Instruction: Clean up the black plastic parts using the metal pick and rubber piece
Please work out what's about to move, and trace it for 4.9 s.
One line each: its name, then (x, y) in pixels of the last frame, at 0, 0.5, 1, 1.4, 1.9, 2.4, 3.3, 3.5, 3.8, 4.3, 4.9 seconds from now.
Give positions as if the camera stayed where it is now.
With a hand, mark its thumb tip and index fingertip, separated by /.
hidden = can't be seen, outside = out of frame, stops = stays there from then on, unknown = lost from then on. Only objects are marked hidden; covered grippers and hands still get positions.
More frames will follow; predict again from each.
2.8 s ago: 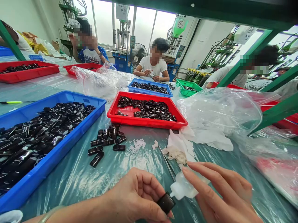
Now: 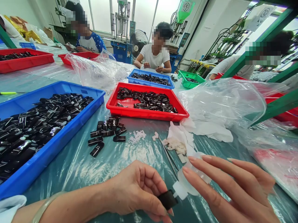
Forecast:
translucent squeeze bottle: (190, 178) (188, 176) (195, 181) (190, 183) (191, 179) (194, 182) (232, 169) stops
black plastic part: (168, 199) (168, 200) (166, 201) (167, 200) (167, 199) (166, 195) (162, 185) (161, 183) (157, 177) (151, 172) (150, 171)
left hand: (171, 215)/(169, 196) (172, 216)/(168, 196) (172, 215)/(167, 196) (171, 219)/(166, 195) (171, 218)/(167, 195) (171, 213)/(165, 192) (167, 200)/(161, 183) (166, 198)/(166, 176) (165, 188)/(165, 180) (158, 180)/(159, 175) (163, 178)/(163, 176)
right hand: (212, 202)/(186, 174) (207, 202)/(183, 171) (202, 177)/(190, 166) (204, 180)/(186, 172) (209, 194)/(184, 174) (207, 190)/(189, 175) unknown

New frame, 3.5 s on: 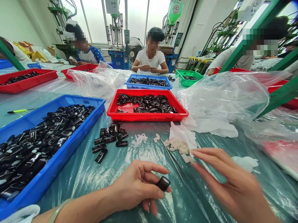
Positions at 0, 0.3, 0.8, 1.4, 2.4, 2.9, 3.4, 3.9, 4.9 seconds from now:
black plastic part: (163, 184) (160, 179) (155, 176) (154, 175) (154, 177) (156, 172) (157, 179) (159, 177) (159, 180)
left hand: (168, 198)/(169, 178) (167, 189)/(168, 182) (160, 182)/(162, 177) (165, 179)/(166, 178) (162, 178)/(165, 180) (161, 176)/(160, 182) (162, 167)/(160, 184) (162, 182)/(162, 181) (161, 185)/(170, 184)

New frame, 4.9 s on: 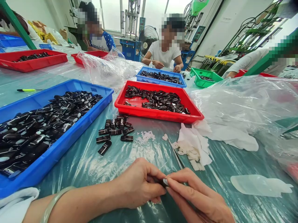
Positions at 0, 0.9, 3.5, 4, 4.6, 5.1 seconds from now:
black plastic part: (162, 182) (161, 183) (102, 133) stops
black plastic part: hidden hidden hidden hidden (163, 178) (165, 188)
left hand: (168, 192)/(178, 192) (167, 191)/(179, 194) (72, 108)/(78, 97) (112, 132)/(114, 132) (166, 182)/(164, 178) (175, 174)/(164, 179)

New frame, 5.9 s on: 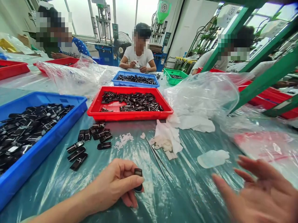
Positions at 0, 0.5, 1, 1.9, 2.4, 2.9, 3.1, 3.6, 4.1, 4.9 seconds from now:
translucent squeeze bottle: (213, 159) (193, 154) (154, 164) (153, 169) (155, 171) (155, 172) (154, 172) (153, 171) (153, 173) (156, 172)
black plastic part: (138, 178) (141, 184) (141, 186) (142, 188) (143, 188) (142, 189) (143, 191) (143, 193) (143, 194) (143, 192)
left hand: (149, 180)/(142, 186) (151, 196)/(145, 193) (147, 200)/(144, 197) (148, 200)/(139, 204) (147, 201)/(143, 203) (146, 202)/(144, 203) (147, 206)/(141, 209) (147, 206)/(141, 209) (147, 210)/(142, 211) (147, 208)/(146, 208)
right hand: (212, 170)/(242, 152) (183, 159)/(184, 146) (163, 158)/(148, 151) (168, 163)/(148, 160) (170, 165)/(150, 162) (168, 177)/(151, 166) (169, 176)/(150, 166) (167, 172)/(150, 164) (168, 166)/(150, 163) (169, 164)/(153, 162)

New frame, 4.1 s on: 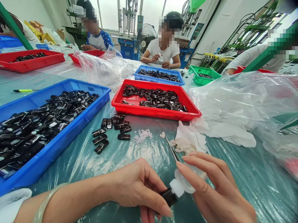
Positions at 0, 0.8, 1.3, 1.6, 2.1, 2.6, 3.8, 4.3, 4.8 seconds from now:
translucent squeeze bottle: (186, 180) (189, 179) (217, 161) (235, 176) (197, 191) (194, 196) (241, 173) stops
black plastic part: (169, 198) (168, 195) (164, 195) (166, 195) (167, 202) (167, 203) (162, 182) (161, 183) (157, 182)
left hand: (174, 216)/(166, 215) (174, 215)/(171, 213) (171, 213)/(177, 195) (172, 215)/(176, 199) outside/(175, 216) outside/(175, 221) (168, 197)/(166, 194) (167, 197)/(167, 193) (164, 194)/(167, 192)
right hand: (198, 175)/(177, 167) (199, 173)/(181, 166) (202, 161)/(206, 147) (219, 171)/(221, 161) (207, 184)/(188, 173) (206, 203)/(183, 179) (218, 171)/(217, 166) (184, 151)/(180, 154) (169, 185)/(171, 187)

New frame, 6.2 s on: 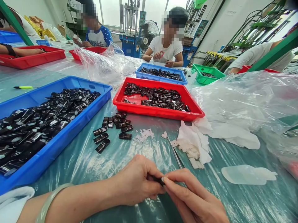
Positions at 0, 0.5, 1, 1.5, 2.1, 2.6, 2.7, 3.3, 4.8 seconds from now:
black plastic part: (158, 180) (160, 178) (159, 180) (160, 180) (159, 181) (159, 180) (159, 180) (159, 177) (82, 107)
left hand: (165, 191)/(169, 194) (164, 191)/(161, 194) (163, 192)/(159, 194) (164, 193)/(162, 195) (165, 192)/(168, 193) (164, 191)/(168, 193) (163, 190)/(168, 193) (166, 190)/(165, 192) (78, 110)/(86, 112)
right hand: (173, 192)/(160, 183) (167, 158)/(162, 158) (149, 137)/(151, 131) (168, 165)/(170, 175) (169, 189)/(164, 188) unknown

